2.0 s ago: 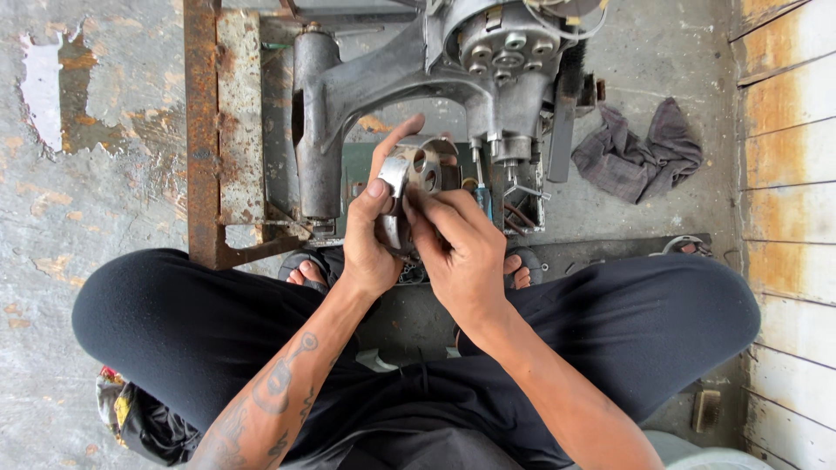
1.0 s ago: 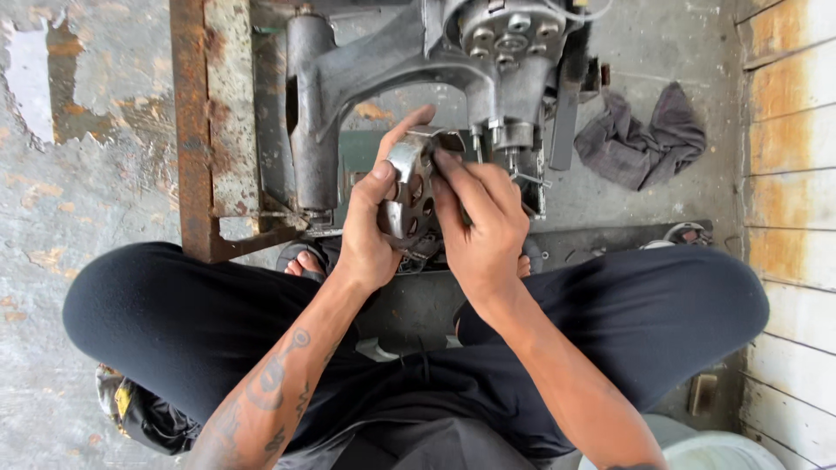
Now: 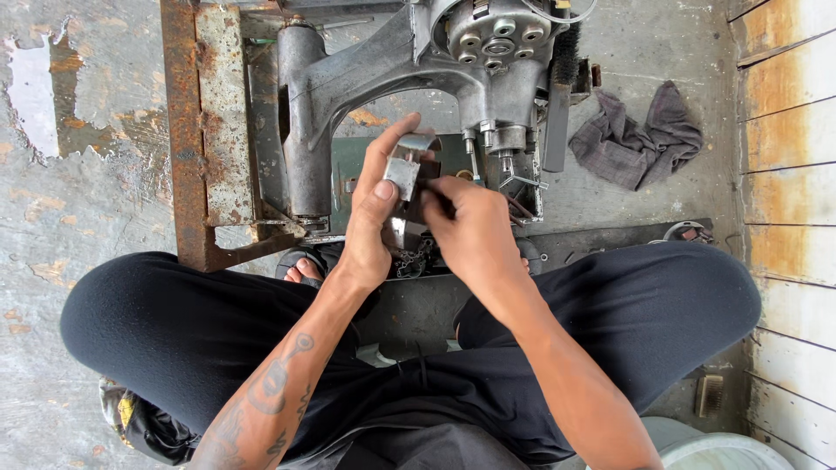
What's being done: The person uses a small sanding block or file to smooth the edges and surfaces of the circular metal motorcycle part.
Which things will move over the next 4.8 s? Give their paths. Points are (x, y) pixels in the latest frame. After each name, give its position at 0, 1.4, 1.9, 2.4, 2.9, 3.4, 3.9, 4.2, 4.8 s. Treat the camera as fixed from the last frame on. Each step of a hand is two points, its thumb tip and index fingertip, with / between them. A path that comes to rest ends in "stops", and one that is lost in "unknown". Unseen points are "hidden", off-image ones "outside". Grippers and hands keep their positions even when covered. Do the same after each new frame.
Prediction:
round perforated metal clutch basket: (413, 191) (417, 202) (418, 202) (415, 200) (421, 203) (414, 205) (421, 205) (419, 208) (418, 213)
small gray sandpaper piece: (422, 187) (432, 165) (436, 165) (433, 163) (432, 162) (431, 162) (425, 162) (414, 169) (391, 181)
left hand: (390, 191)/(414, 123) (384, 196)/(421, 128) (395, 199)/(427, 127) (388, 196)/(427, 129) (392, 191)/(431, 134) (383, 189)/(420, 136) (389, 185)/(430, 143) (381, 150)/(419, 174) (385, 148)/(425, 186)
right hand: (424, 201)/(418, 193) (439, 182)/(433, 160) (443, 181)/(435, 162) (439, 183)/(437, 164) (425, 190)/(418, 177) (437, 178)/(429, 155) (435, 184)/(420, 161) (422, 191)/(412, 188) (405, 201)/(396, 194)

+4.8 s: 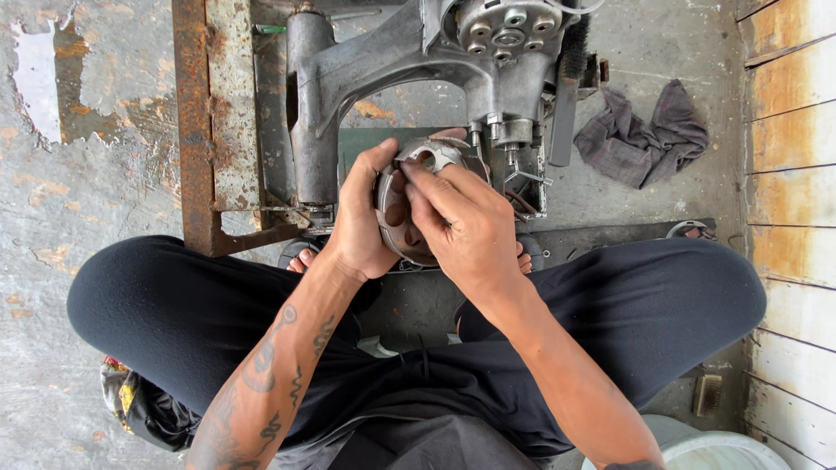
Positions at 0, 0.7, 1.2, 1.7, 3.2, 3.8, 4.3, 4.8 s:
round perforated metal clutch basket: (428, 198) (406, 191) (402, 180) (396, 170) (400, 181) (393, 176) (390, 175) (346, 149)
small gray sandpaper piece: (401, 167) (385, 251) (372, 229) (371, 228) (403, 221) (421, 200) (410, 202) (396, 204)
left hand: (396, 132)/(435, 172) (368, 136)/(449, 130) (349, 172)/(434, 111) (326, 157)/(413, 99) (352, 172)/(434, 111) (347, 161)/(419, 102) (352, 146)/(419, 100) (261, 131)/(333, 90)
right hand: (414, 187)/(405, 180) (404, 252)/(394, 257) (396, 240)/(385, 229) (384, 234)/(384, 232) (416, 218)/(416, 220) (432, 205)/(431, 207) (412, 200)/(417, 198) (414, 219)/(412, 211)

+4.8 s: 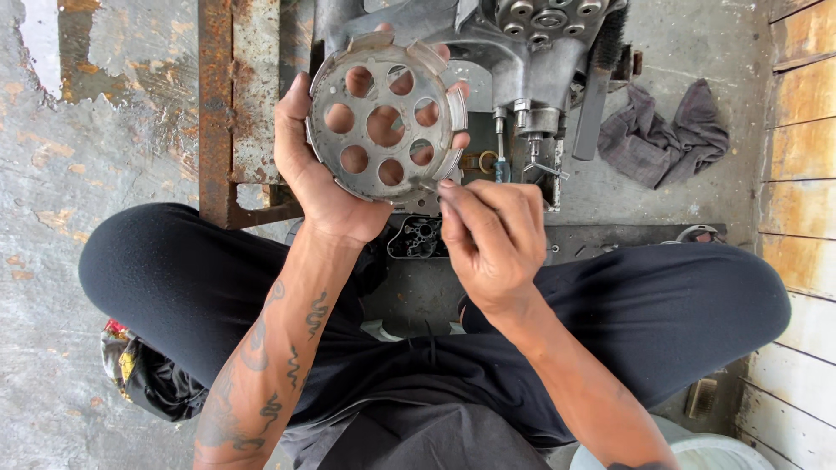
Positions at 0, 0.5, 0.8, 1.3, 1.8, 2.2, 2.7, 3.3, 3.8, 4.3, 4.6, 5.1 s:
round perforated metal clutch basket: (385, 123) (371, 120) (375, 114) (361, 117) (422, 136) (428, 134) (469, 139) (440, 143) (440, 149) (446, 152) (455, 162) (455, 165)
small gray sandpaper piece: (430, 185) (416, 187) (433, 177) (419, 200) (495, 150) (470, 165) (518, 128) (491, 159) (494, 145) (562, 110) (528, 135) (527, 137)
left hand: (299, 96)/(377, 58) (289, 101)/(352, 85) (294, 99)/(370, 55) (277, 99)/(354, 60) (352, 95)/(397, 81) (371, 96)/(389, 99) (437, 130)/(426, 99) (419, 119)/(414, 66) (421, 119)/(419, 79) (436, 126)/(434, 83) (444, 137)/(445, 89) (405, 123)/(448, 85)
right hand: (447, 202)/(445, 193) (434, 195)/(422, 187) (447, 193)/(437, 185) (438, 202)/(426, 202) (515, 179)/(509, 155) (480, 179)/(470, 165) (525, 143)/(522, 133) (502, 172)/(499, 164) (513, 158)/(518, 154) (585, 119)/(590, 135) (532, 151)/(518, 147) (535, 154)/(522, 148)

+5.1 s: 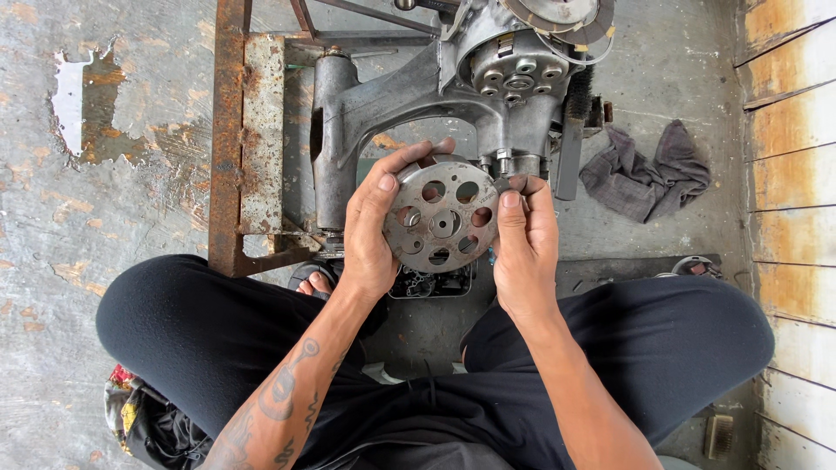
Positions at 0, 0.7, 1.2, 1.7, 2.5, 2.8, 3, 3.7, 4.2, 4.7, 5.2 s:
round perforated metal clutch basket: (440, 214) (429, 214) (438, 215) (440, 191) (459, 217) (453, 218) (418, 180) (413, 176) (427, 178) (390, 173) (384, 175)
small gray sandpaper piece: (506, 187) (498, 191) (503, 186) (501, 181) (512, 170) (508, 169) (496, 188) (494, 183) (504, 179) (424, 229) (459, 210)
left hand: (392, 182)/(429, 147) (383, 181)/(416, 150) (406, 182)/(424, 152) (397, 170)/(411, 139) (438, 183)/(435, 179) (446, 198)/(451, 182) (388, 179)/(394, 148) (389, 170)/(372, 118) (390, 167)/(385, 128) (364, 167)/(342, 138) (358, 177)/(334, 143)
right hand: (513, 201)/(502, 196) (505, 202)/(494, 202) (508, 201)/(500, 198) (509, 192)/(501, 194) (535, 183)/(531, 181) (520, 176)/(517, 174) (507, 201)/(505, 200) (491, 190)/(503, 199) (511, 195)/(498, 197) (424, 239)/(443, 250) (454, 213)/(469, 228)

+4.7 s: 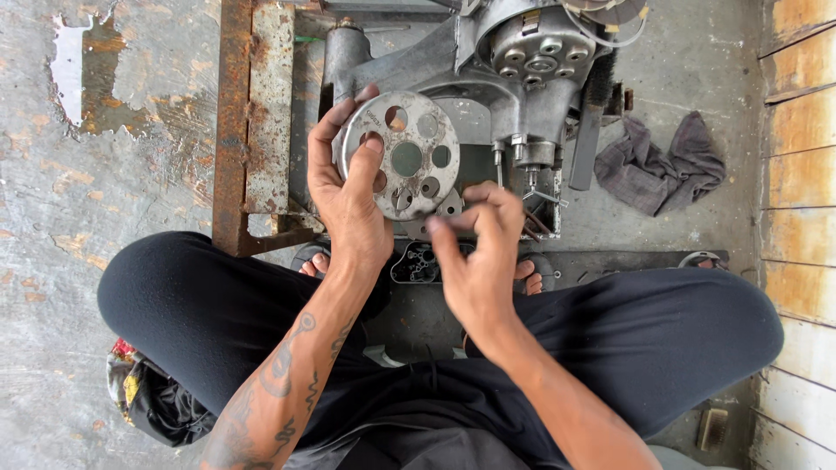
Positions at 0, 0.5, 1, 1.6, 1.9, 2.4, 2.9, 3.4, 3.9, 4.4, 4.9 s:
round perforated metal clutch basket: (402, 155) (395, 157) (441, 167) (456, 185) (423, 165) (408, 157) (402, 161) (436, 172) (437, 175) (432, 176) (445, 175)
small gray sandpaper piece: (435, 215) (474, 196) (519, 174) (515, 165) (482, 179) (450, 206) (469, 188) (504, 182) (485, 194) (454, 194) (514, 172)
left hand: (376, 148)/(353, 116) (369, 157)/(344, 121) (417, 162)/(391, 114) (441, 174)/(424, 149) (399, 159)/(385, 130) (379, 153)/(367, 102) (371, 157)/(356, 111) (377, 170)/(384, 128) (414, 166)/(407, 110) (413, 166)/(403, 111) (411, 160)/(407, 123)
right hand: (435, 225)/(454, 238) (467, 199)/(482, 216) (520, 183)/(513, 191) (523, 177)/(511, 186) (493, 184)/(491, 195) (454, 216)/(456, 223) (476, 200)/(484, 208) (513, 194)/(490, 197) (492, 203)/(489, 207) (461, 199)/(480, 210) (518, 186)/(508, 202)

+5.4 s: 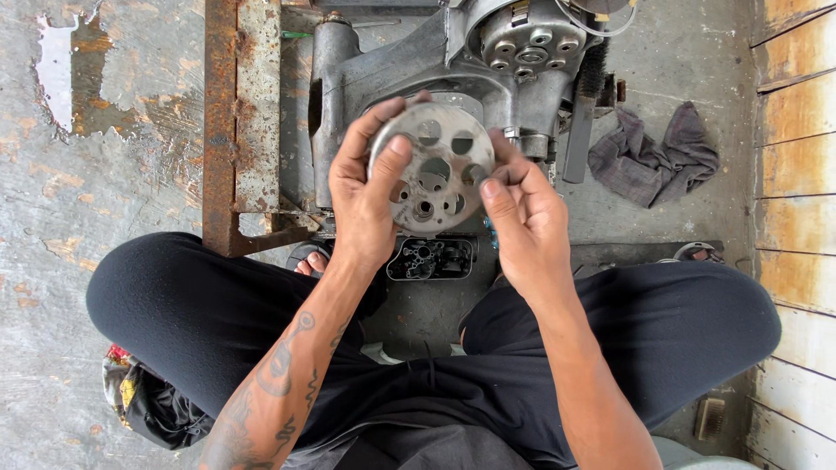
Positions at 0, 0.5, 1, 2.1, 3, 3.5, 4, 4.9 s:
round perforated metal clutch basket: (432, 170) (407, 160) (420, 169) (455, 188) (409, 152) (443, 171) (436, 181) (454, 201)
small gray sandpaper piece: (482, 178) (535, 155) (524, 147) (508, 152) (502, 151) (486, 176) (465, 190) (520, 154)
left hand: (405, 144)/(401, 106) (366, 143)/(362, 114) (385, 149)/(379, 119) (435, 156)/(445, 128) (357, 137)/(360, 109) (425, 171)/(399, 121) (424, 179)/(425, 113) (441, 192)/(457, 131)
right hand: (490, 183)/(489, 195) (544, 161)/(540, 171) (522, 169)/(515, 177) (511, 170)/(499, 180) (506, 169)/(510, 152) (491, 189)/(479, 196) (471, 191)/(473, 205) (529, 172)/(510, 187)

